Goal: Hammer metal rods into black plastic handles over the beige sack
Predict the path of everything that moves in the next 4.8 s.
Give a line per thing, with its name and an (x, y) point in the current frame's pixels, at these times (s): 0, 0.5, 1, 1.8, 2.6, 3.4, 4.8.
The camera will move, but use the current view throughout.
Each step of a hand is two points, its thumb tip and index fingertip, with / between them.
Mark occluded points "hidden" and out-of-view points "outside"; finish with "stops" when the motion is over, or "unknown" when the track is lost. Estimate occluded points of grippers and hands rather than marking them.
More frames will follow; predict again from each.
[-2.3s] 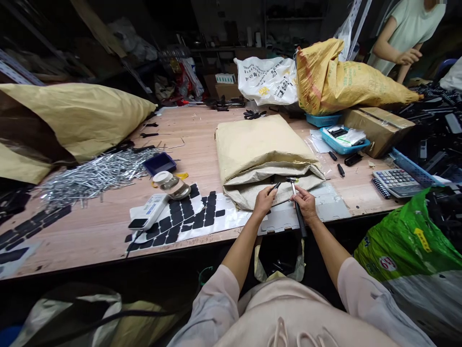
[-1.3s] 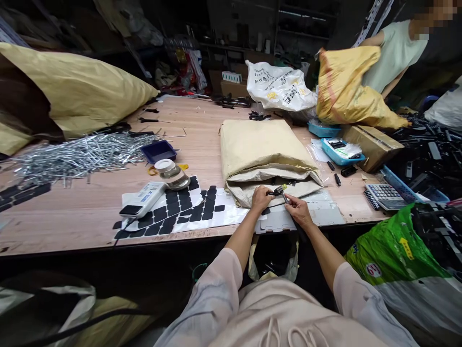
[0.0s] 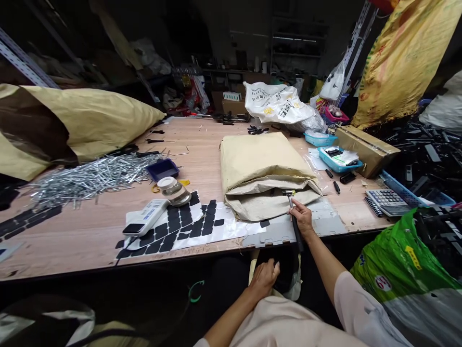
black plastic handle: hidden hidden (272, 197) (272, 203) (275, 203) (283, 250) hidden
left hand: (277, 264)/(275, 267) (283, 224)/(281, 233) (273, 200)/(271, 199) (272, 206)/(272, 203) (273, 205)/(271, 204) (277, 249)/(280, 247) (278, 201)/(274, 198)
right hand: (290, 208)/(289, 198) (292, 207)/(292, 196) (291, 207)/(291, 197) (284, 212)/(282, 202) (290, 209)/(290, 199) (295, 206)/(294, 196) (299, 203)/(298, 194)

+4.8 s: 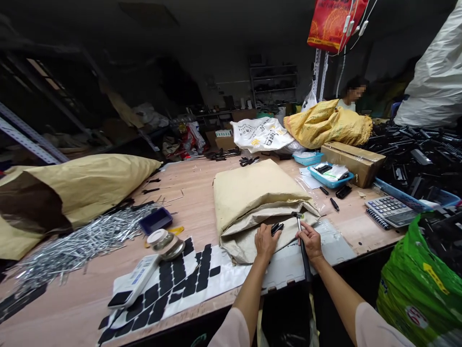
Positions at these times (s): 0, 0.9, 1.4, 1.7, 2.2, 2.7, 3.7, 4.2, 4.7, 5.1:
small hammer with black grip: (303, 245) (298, 244) (297, 247) (296, 249) (298, 247) (293, 247) (304, 242) (304, 241) (301, 244) (300, 244)
black plastic handle: (274, 228) (270, 231) (269, 228) (270, 230) (275, 235) (275, 235) (299, 313) hidden hidden hidden
left hand: (279, 231)/(274, 228) (273, 233)/(274, 228) (267, 229)/(269, 227) (271, 231)/(271, 229) (276, 238)/(276, 234) (276, 238)/(277, 234) (298, 316)/(301, 312) (278, 231)/(279, 224) (279, 235)/(279, 232) (279, 234)/(279, 231)
right hand: (298, 230)/(297, 219) (293, 238)/(291, 226) (291, 241)/(289, 230) (289, 242)/(286, 233) (290, 241)/(288, 230) (285, 243)/(282, 231) (298, 231)/(295, 223) (298, 231)/(295, 223) (294, 237)/(291, 227) (293, 238)/(290, 229)

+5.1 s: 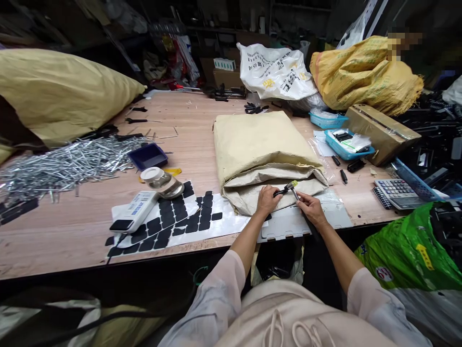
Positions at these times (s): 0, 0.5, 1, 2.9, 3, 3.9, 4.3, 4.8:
black plastic handle: (280, 193) (280, 192) (293, 261) hidden hidden hidden hidden hidden
left hand: (281, 194)/(281, 192) (281, 194)/(281, 192) (292, 260)/(293, 256) unknown

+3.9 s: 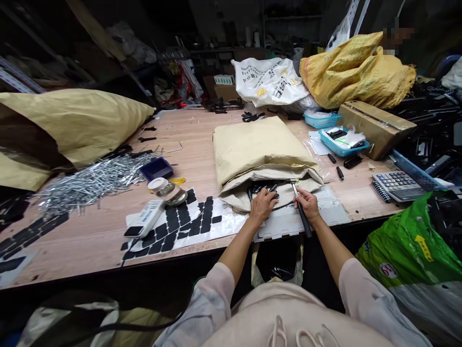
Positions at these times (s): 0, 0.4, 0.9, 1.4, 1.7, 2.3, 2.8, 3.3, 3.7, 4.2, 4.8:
small hammer with black grip: (300, 205) (298, 206) (294, 210) (290, 210) (297, 207) (297, 208) (297, 209) (297, 210) (294, 211) stops
left hand: (277, 200)/(277, 194) (274, 201)/(275, 195) (274, 199)/(275, 194) (274, 199)/(275, 194) (274, 199)/(275, 195) (283, 271)/(285, 261) (243, 194)/(238, 195) (273, 202)/(274, 198) stops
right hand: (296, 195)/(293, 188) (294, 196)/(292, 189) (289, 205)/(286, 194) (284, 207)/(281, 197) (292, 200)/(290, 190) (294, 199)/(291, 190) (294, 199)/(291, 190) (293, 200)/(290, 190) (289, 205)/(287, 194) (287, 207)/(284, 196) (285, 205)/(282, 194)

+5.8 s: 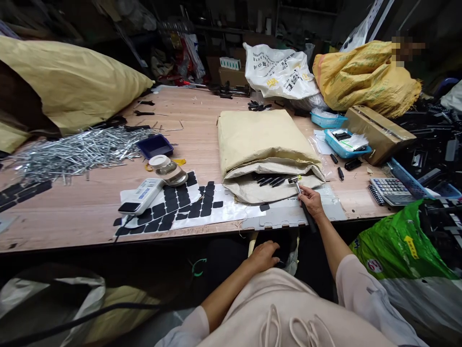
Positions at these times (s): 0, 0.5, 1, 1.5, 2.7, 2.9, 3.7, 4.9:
black plastic handle: (278, 182) (281, 180) (280, 185) (278, 189) (279, 193) (287, 238) hidden hidden
left hand: (279, 258)/(282, 247) (280, 184)/(281, 181) (281, 188)/(280, 185) (280, 192)/(280, 188) (281, 197)/(281, 193) (288, 238)/(289, 232) (282, 182)/(281, 180) (280, 192)/(279, 189)

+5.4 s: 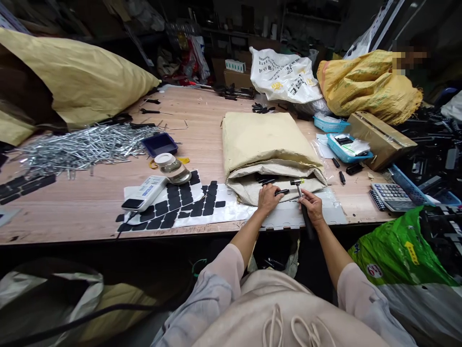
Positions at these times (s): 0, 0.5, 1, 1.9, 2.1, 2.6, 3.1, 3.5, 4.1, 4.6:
black plastic handle: (281, 192) (284, 248) hidden hidden hidden hidden hidden hidden hidden hidden
black plastic handle: (268, 181) (268, 181) (269, 183) (276, 190) (276, 190) (276, 190) (277, 189) (284, 254) hidden hidden
black plastic handle: hidden hidden hidden hidden hidden hidden hidden hidden (268, 184) (276, 189)
left hand: (283, 193)/(281, 192) (284, 254)/(283, 249) (274, 191)/(274, 186) (278, 193)/(277, 189) (277, 193)/(277, 189) (278, 193)/(278, 189) (278, 192)/(277, 189) (284, 256)/(284, 252) (273, 186)/(274, 185) (277, 191)/(277, 188)

